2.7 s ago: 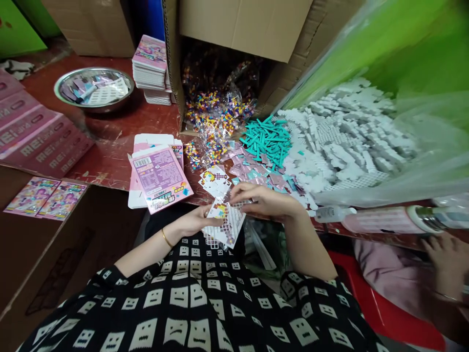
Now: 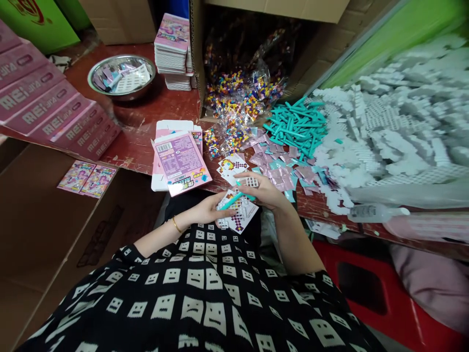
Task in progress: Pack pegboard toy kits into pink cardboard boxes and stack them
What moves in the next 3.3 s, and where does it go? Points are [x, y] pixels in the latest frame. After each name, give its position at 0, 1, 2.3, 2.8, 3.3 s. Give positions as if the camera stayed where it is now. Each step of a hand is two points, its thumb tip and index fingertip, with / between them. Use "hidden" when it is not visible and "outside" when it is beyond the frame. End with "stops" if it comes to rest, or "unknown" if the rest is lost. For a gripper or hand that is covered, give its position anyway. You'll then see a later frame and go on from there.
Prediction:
pink cardboard kit box: [182, 162] [183, 160] [218, 210] [235, 214] [225, 217]
white pegboard with pattern card: [238, 211] [223, 195] hidden hidden hidden
teal plastic stick tool: [236, 199] [228, 193] [234, 189] [296, 237] hidden
left hand: [237, 214]/[240, 198] [184, 157]/[173, 150] [217, 210]/[205, 200] [201, 225]/[196, 215] [175, 223]/[196, 215]
right hand: [236, 190]/[234, 176] [236, 193]/[238, 181] [238, 188]/[227, 173] [299, 250]/[312, 240] [273, 235]/[269, 230]

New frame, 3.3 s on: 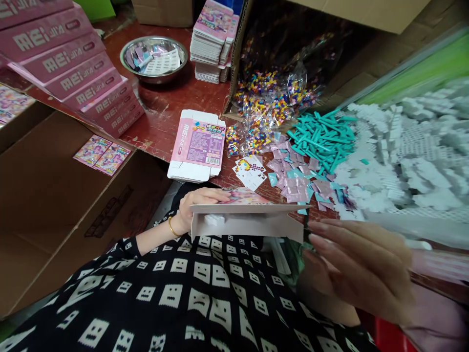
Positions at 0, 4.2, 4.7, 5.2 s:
pink cardboard kit box: [245, 215] [241, 204] [208, 164] [245, 208]
left hand: [203, 212]/[216, 208] [198, 203]/[202, 188] [191, 181]/[193, 165] [215, 220]/[207, 196]
right hand: [299, 242]/[301, 236] [277, 279]/[241, 248] [290, 185]/[288, 183] [272, 291]/[281, 275]

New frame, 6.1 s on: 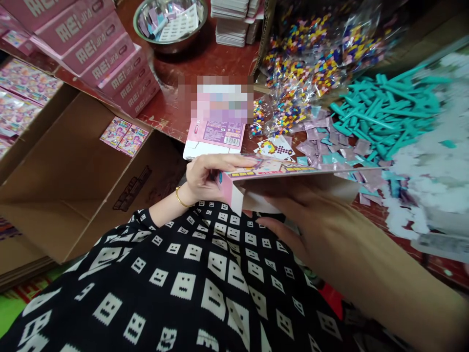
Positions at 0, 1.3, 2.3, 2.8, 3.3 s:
pink cardboard kit box: [282, 184] [273, 179] [280, 194] [265, 196] [264, 192]
left hand: [245, 211]/[235, 173] [236, 214]/[223, 173] [242, 219]/[240, 187] [227, 236]/[231, 181] [223, 212]/[218, 170]
right hand: [264, 214]/[257, 200] [283, 208]/[253, 190] [269, 220]/[241, 207] [279, 229]/[250, 217] [308, 240]/[276, 228]

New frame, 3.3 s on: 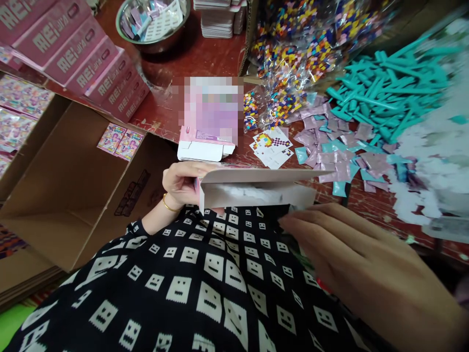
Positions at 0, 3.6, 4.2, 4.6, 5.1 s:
pink cardboard kit box: [255, 190] [258, 170] [228, 158] [254, 177] [250, 187]
white pegboard with pattern card: hidden [288, 207] [217, 161] hidden hidden
left hand: [215, 213]/[207, 171] [237, 209]/[221, 168] [205, 173]/[188, 157] [242, 166]/[226, 159] [242, 163]/[228, 143]
right hand: [303, 237]/[269, 226] [257, 200]/[258, 172] [291, 154]/[289, 124] [301, 153]/[303, 147] [289, 158]/[288, 162]

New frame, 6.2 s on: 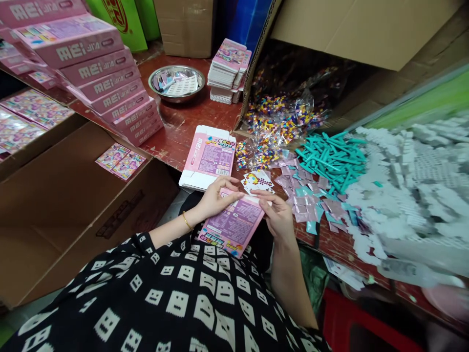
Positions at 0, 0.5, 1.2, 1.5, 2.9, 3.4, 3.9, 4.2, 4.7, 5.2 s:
pink cardboard kit box: [232, 223] [263, 176] [43, 13] [41, 6] stops
pink cardboard kit box: [210, 157] [210, 157] [210, 157] [210, 157] [231, 220] [233, 217] [254, 239] [254, 210] [252, 203] [208, 156]
left hand: [242, 193]/[236, 192] [236, 198]/[235, 186] outside/[23, 32] [62, 30]/outside [241, 180]/[231, 174] [249, 186]/[239, 179] [245, 218]/[255, 198] [242, 225]/[236, 202] [245, 213]/[234, 196] [210, 153]/[196, 140]
right hand: [259, 199]/[258, 199] [294, 172]/[299, 174] [228, 172]/[230, 171] [216, 143]/[222, 143] [257, 191]/[256, 193] [258, 199]/[257, 187] [298, 239]/[267, 231] [286, 196]/[290, 192] [326, 175]/[318, 175] unknown

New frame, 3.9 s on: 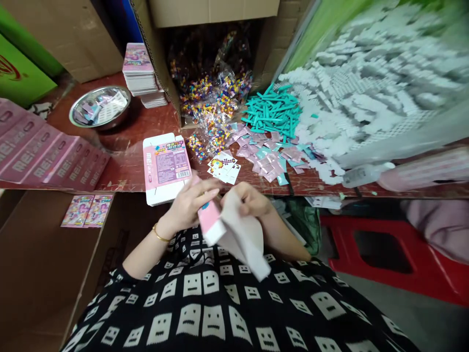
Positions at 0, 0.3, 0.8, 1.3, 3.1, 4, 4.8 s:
pink cardboard kit box: [227, 225] [224, 196] [219, 190] [162, 169] stops
white pegboard with pattern card: hidden hidden hidden hidden [322, 89] [221, 165] [184, 130]
teal plastic stick tool: hidden hidden hidden hidden hidden [247, 142] [190, 125]
left hand: [211, 210]/[210, 188] [216, 217]/[203, 198] [214, 204]/[200, 193] [159, 166]/[143, 160] [216, 176]/[216, 177] [221, 169]/[216, 167] [172, 168]/[146, 154]
right hand: [246, 210]/[230, 213] [249, 167]/[252, 161] [260, 136]/[258, 138] unknown

